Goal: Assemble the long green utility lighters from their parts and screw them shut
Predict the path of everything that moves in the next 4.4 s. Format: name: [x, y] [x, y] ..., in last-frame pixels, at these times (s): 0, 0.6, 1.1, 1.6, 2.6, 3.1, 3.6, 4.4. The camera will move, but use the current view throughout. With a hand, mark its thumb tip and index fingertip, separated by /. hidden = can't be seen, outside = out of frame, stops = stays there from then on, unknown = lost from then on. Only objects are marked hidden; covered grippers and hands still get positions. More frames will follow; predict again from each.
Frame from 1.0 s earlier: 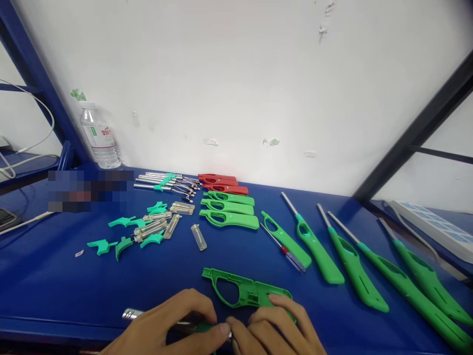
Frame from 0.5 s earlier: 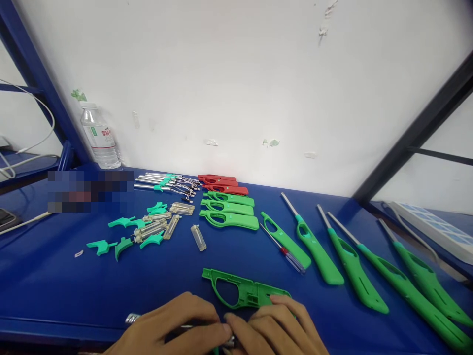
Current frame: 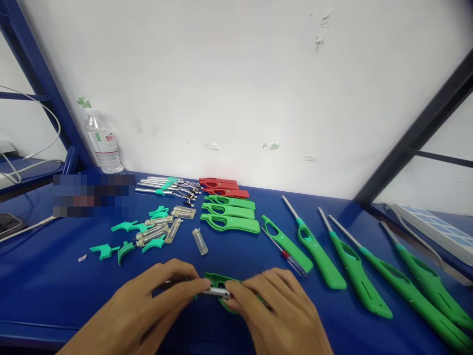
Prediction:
metal nozzle tube with teal collar and wires: [185, 286] [180, 274] [179, 286] [176, 286] [178, 287] stops
open green lighter shell half: [244, 294] [254, 298] [256, 294] [258, 304] [258, 310] [259, 309] [256, 308] [252, 310]
teal plastic trigger: [154, 244] [154, 244] [154, 244] [154, 244] [154, 244] [154, 244] [156, 242] [194, 286]
left hand: [184, 287]/[207, 283] [188, 277]/[207, 273] [196, 289]/[217, 295] [196, 284]/[213, 298] [200, 284]/[216, 293] [195, 286]/[215, 289] [153, 241]/[160, 235] [176, 281]/[186, 275]
right hand: [233, 279]/[223, 285] [222, 266]/[211, 275] [216, 279]/[212, 296] [208, 292]/[208, 288] [262, 305]/[255, 302] [259, 305]/[257, 312] [260, 305]/[255, 311] [259, 306]/[253, 307]

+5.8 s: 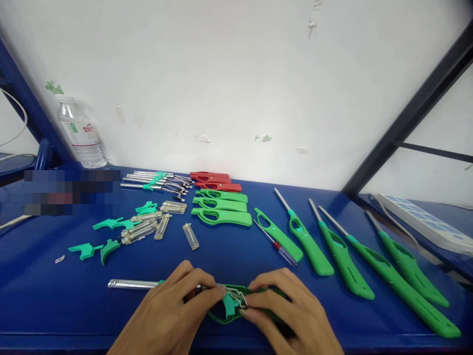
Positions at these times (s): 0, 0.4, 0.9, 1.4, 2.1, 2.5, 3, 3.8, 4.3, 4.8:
left hand: [196, 288]/[227, 293] [200, 284]/[226, 293] [201, 285]/[227, 292] [200, 282]/[229, 291] [222, 298]/[231, 295] [225, 299]/[228, 298] [227, 304]/[230, 299] [225, 301]/[230, 298] [225, 301]/[235, 283] [204, 288]/[235, 290]

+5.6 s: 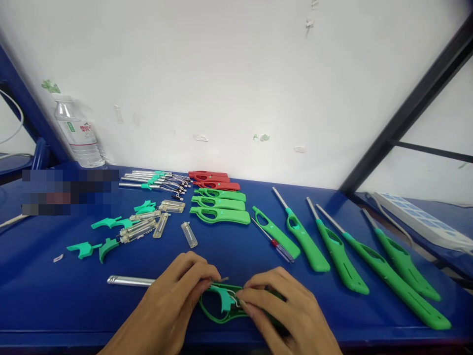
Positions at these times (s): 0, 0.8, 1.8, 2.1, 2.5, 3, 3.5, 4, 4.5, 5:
metal nozzle tube with teal collar and wires: [160, 284] [160, 284] [159, 284] [159, 284] [159, 284] [162, 279] [162, 276] stops
open green lighter shell half: [245, 304] [245, 304] [245, 304] [244, 304] [245, 304] [243, 311] [239, 297] [235, 287] stops
teal plastic trigger: [224, 298] [224, 298] [224, 298] [224, 298] [224, 297] [223, 303] [222, 295] [221, 289] [220, 283] [220, 283]
clear plastic fuel tank: [190, 235] [190, 235] [190, 235] [190, 235] [190, 235] [190, 235] [190, 235] [184, 235] [223, 226] [232, 224]
left hand: [203, 273]/[222, 286] [205, 278]/[228, 279] [205, 277]/[229, 273] [208, 286]/[228, 274] [207, 282]/[228, 278] [201, 283]/[225, 279] [136, 230]/[139, 237] [138, 235]/[144, 243] [138, 237]/[143, 242] unknown
right hand: [246, 298]/[235, 303] [247, 299]/[236, 301] [270, 275]/[255, 261] [285, 269]/[268, 254] [273, 267]/[264, 261] [271, 270]/[270, 296] unknown

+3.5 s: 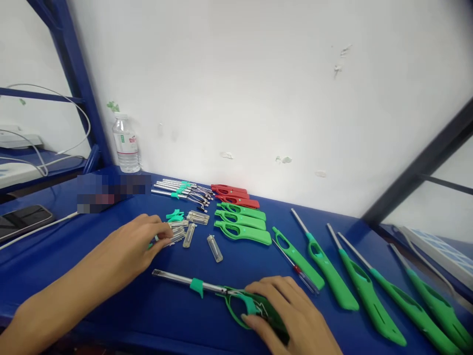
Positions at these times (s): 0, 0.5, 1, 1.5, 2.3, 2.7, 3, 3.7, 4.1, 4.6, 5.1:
open green lighter shell half: [269, 320] [261, 309] stops
teal plastic trigger: [254, 316] [251, 309] [249, 303] stops
clear plastic fuel tank: [215, 248] [209, 247] [250, 244] [261, 244] [255, 248] [252, 247] [256, 250] [239, 264] [236, 270] [239, 264] [240, 262]

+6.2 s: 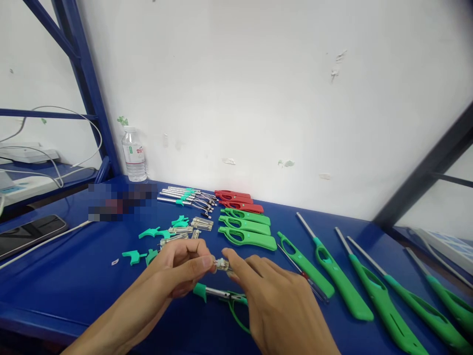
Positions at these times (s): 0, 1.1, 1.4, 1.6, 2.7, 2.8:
open green lighter shell half: [262, 318] [272, 321] stops
clear plastic fuel tank: [228, 265] [277, 287] [276, 287] [277, 289] [281, 292] [280, 292]
left hand: [222, 254]/[203, 277] [236, 289]/[255, 293] [242, 293]/[263, 290] [243, 287]/[264, 299] stops
right hand: [246, 279]/[222, 254] [267, 297]/[283, 310] [263, 294]/[282, 312] [263, 298]/[278, 309] [266, 293]/[268, 309] [266, 295]/[268, 310]

